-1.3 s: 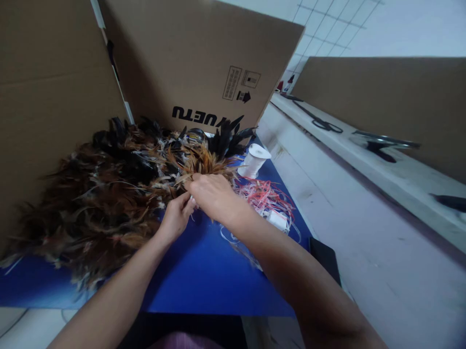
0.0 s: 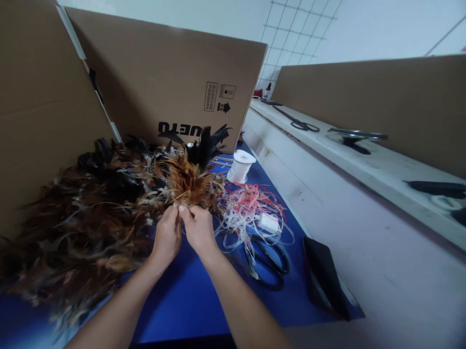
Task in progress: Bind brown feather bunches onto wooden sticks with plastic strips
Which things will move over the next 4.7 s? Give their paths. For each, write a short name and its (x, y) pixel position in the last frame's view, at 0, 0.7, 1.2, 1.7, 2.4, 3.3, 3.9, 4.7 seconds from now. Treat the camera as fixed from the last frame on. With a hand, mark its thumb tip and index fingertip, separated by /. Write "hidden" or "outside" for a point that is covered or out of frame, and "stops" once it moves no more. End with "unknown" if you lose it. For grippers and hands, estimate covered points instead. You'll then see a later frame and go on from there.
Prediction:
left hand: (182, 213)/(185, 220) (183, 212)/(188, 208) (180, 211)/(185, 203) (182, 208)/(182, 205) (185, 210)/(185, 216) (187, 212)/(186, 217) (185, 212)/(183, 221) (183, 212)/(181, 223)

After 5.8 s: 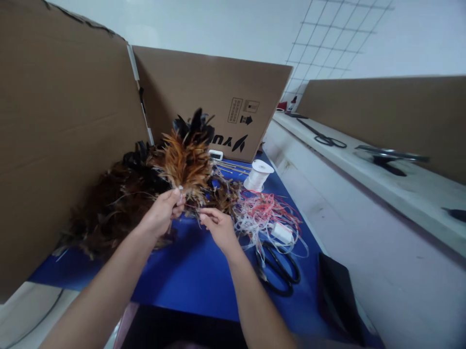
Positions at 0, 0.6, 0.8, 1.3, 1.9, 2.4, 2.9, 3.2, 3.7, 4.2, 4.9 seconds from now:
brown and black feather bundle on a stick: (186, 162) (125, 148) (136, 166) (187, 187) (204, 193) (209, 194) (209, 194) (202, 200) (146, 165) (89, 158) (155, 183)
small brown feather bunch: hidden (148, 218) (150, 222) (181, 217) (191, 211) hidden hidden hidden hidden hidden hidden
small brown feather bunch: hidden hidden hidden hidden hidden hidden hidden hidden hidden (147, 214) (200, 237)
left hand: (187, 188)/(183, 201) (126, 191)/(124, 204) (134, 200)/(134, 213) (182, 213)/(178, 227) (194, 220)/(189, 235) (199, 225)/(192, 239) (201, 228)/(195, 240) (196, 226)/(190, 239) (145, 204)/(137, 217) (94, 210)/(86, 222) (151, 212)/(144, 226)
right hand: (201, 216)/(198, 212) (142, 240)/(146, 241) (154, 233)/(153, 233) (192, 221)/(182, 224) (194, 226)/(195, 227) (196, 225)/(197, 225) (200, 225)/(197, 227) (221, 211)/(214, 206) (186, 245)/(180, 246) (148, 228)/(146, 230) (195, 218)/(188, 215)

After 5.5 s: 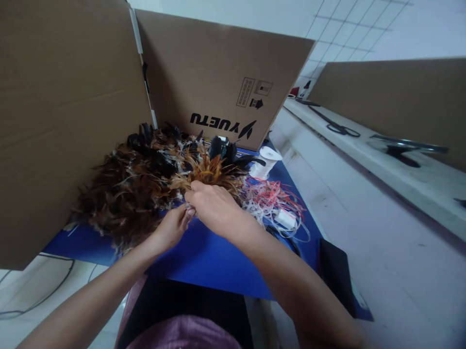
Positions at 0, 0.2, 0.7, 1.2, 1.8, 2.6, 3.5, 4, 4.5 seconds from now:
brown and black feather bundle on a stick: (208, 173) (208, 172) (210, 176) (208, 177) (208, 174) (199, 185) (219, 188) (230, 196) (234, 198)
left hand: (196, 211)/(190, 222) (197, 213)/(194, 222) (198, 219)/(192, 227) (201, 219)/(196, 228) (199, 216)/(193, 225) (196, 213)/(190, 225) (204, 221)/(210, 225) (205, 225)/(210, 226) (206, 233)/(211, 228)
right hand: (195, 205)/(191, 206) (197, 208)/(192, 207) (192, 207)/(185, 202) (191, 204)/(185, 202) (192, 199)/(192, 196) (199, 216)/(198, 219) (206, 214)/(209, 205) (213, 210)/(210, 205) (219, 207)/(207, 215)

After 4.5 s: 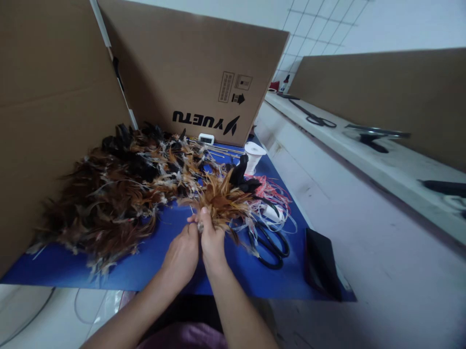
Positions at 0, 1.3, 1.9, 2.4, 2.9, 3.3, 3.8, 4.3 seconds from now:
brown and black feather bundle on a stick: (220, 198) (203, 190) (43, 141) (46, 155) (79, 162) (42, 158) (49, 155) (49, 158)
left hand: (193, 237)/(199, 231) (194, 224)/(183, 234) (75, 200)/(66, 214) (73, 209)/(66, 222) (100, 207)/(95, 222) (75, 207)/(76, 222) (76, 204)/(79, 220) (79, 205)/(82, 220)
right hand: (205, 210)/(192, 219) (188, 206)/(181, 215) (135, 210)/(142, 214) (147, 200)/(150, 205) (176, 205)/(178, 202) (120, 253)/(114, 253) (173, 214)/(169, 215) (161, 219)/(161, 220)

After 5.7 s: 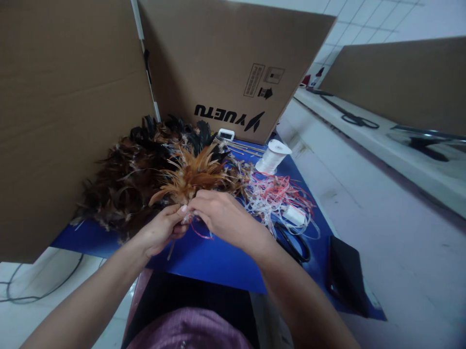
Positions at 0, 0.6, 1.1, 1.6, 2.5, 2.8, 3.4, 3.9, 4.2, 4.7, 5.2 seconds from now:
brown and black feather bundle on a stick: (195, 173) (199, 175) (198, 176) (174, 172) (174, 171) (192, 181) (196, 176) (191, 178) stops
small brown feather bunch: hidden hidden hidden (208, 216) (221, 206) (205, 206) (194, 195) (187, 197) hidden hidden hidden
left hand: (194, 208)/(186, 220) (197, 210)/(192, 224) (196, 211)/(186, 223) (175, 202)/(168, 215) (176, 202)/(170, 215) (193, 209)/(186, 221) (200, 211)/(193, 222) (195, 211)/(191, 222) (196, 215)/(189, 221) (196, 215)/(190, 217) (190, 207)/(188, 218)
right hand: (196, 211)/(192, 216) (197, 207)/(196, 212) (198, 202)/(193, 197) (218, 216)/(215, 217) (217, 219)/(219, 217) (198, 215)/(199, 219) (190, 205)/(193, 208) (185, 205)/(186, 204) stops

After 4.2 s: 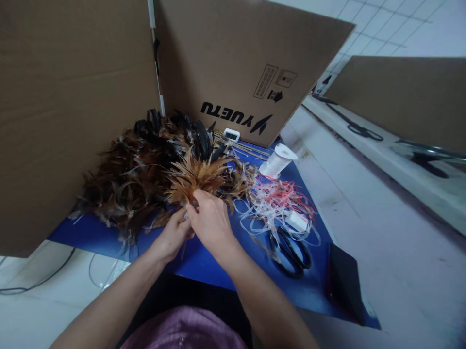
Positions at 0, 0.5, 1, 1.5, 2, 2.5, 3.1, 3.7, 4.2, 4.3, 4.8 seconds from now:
brown and black feather bundle on a stick: (197, 176) (197, 176) (199, 175) (203, 180) (212, 186) (211, 185) (225, 186) (245, 187) (249, 182) (248, 181) (227, 158)
left hand: (203, 216)/(195, 222) (203, 217)/(196, 217) (197, 208)/(193, 219) (203, 211)/(199, 220) (208, 218)/(204, 225) (200, 210)/(204, 227) (222, 217)/(215, 225) (239, 219)/(232, 224) (245, 214)/(241, 220) (244, 214)/(239, 219) (233, 191)/(222, 202)
right hand: (191, 204)/(190, 204) (191, 203)/(188, 201) (191, 207)/(190, 202) (206, 221)/(204, 219) (207, 212)/(207, 217) (209, 213)/(207, 218) (218, 211)/(218, 210) (241, 213)/(241, 215) (245, 207)/(249, 204) (245, 208)/(249, 204) (268, 225)/(264, 218)

